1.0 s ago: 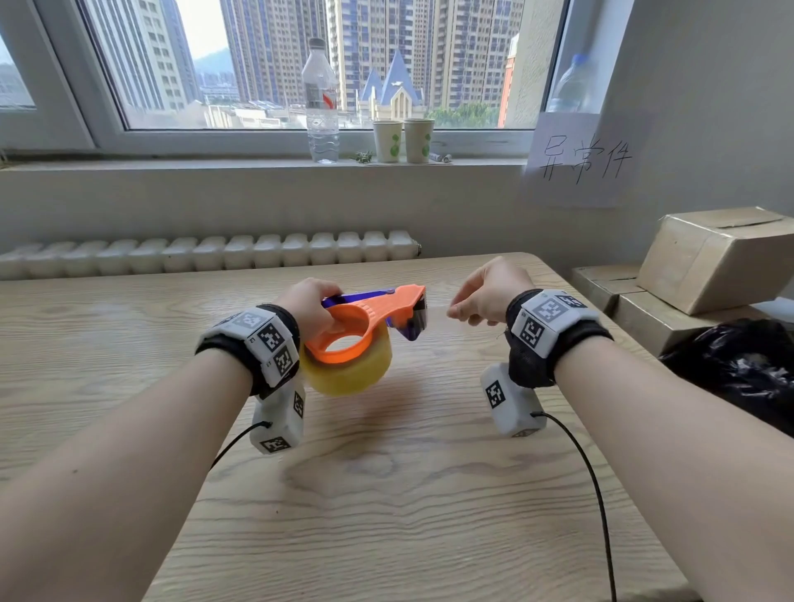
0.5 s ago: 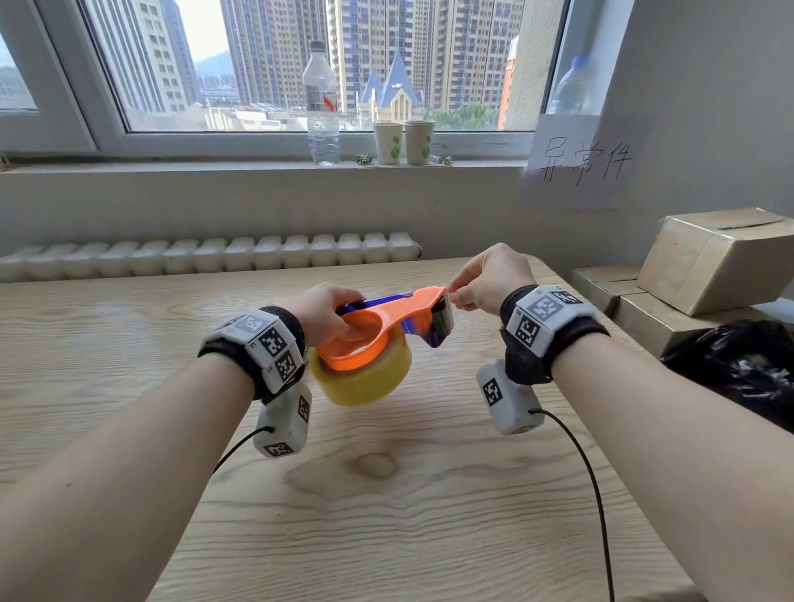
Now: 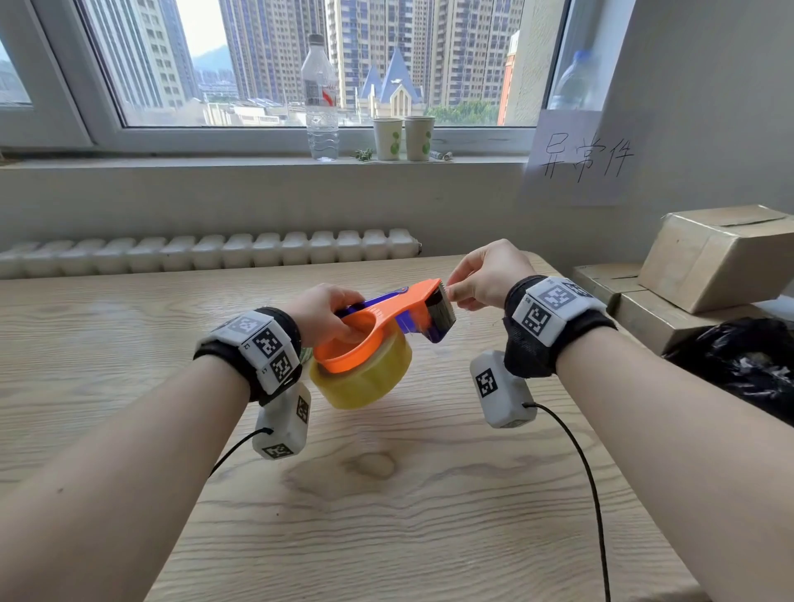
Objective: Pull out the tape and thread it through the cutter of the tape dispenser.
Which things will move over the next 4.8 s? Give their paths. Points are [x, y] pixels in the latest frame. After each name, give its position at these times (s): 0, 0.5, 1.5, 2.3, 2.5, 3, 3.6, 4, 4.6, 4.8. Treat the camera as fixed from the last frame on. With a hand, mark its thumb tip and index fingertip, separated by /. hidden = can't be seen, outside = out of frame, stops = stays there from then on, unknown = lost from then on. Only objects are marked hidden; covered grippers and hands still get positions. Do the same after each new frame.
orange tape dispenser with yellowish tape roll: [377, 341] [378, 347] [382, 359] stops
left hand: [364, 332]/[375, 316] [372, 332]/[378, 315] [365, 331]/[377, 321] [402, 382]/[410, 313] [402, 382]/[413, 317] [393, 380]/[412, 316] stops
right hand: [445, 296]/[451, 289] [452, 314]/[441, 298] [437, 313]/[449, 330] [454, 345]/[460, 336] [457, 347]/[459, 344] [454, 342]/[453, 338] [452, 342]/[445, 326] [464, 330]/[434, 332] [437, 319]/[431, 323] [423, 321]/[434, 326]

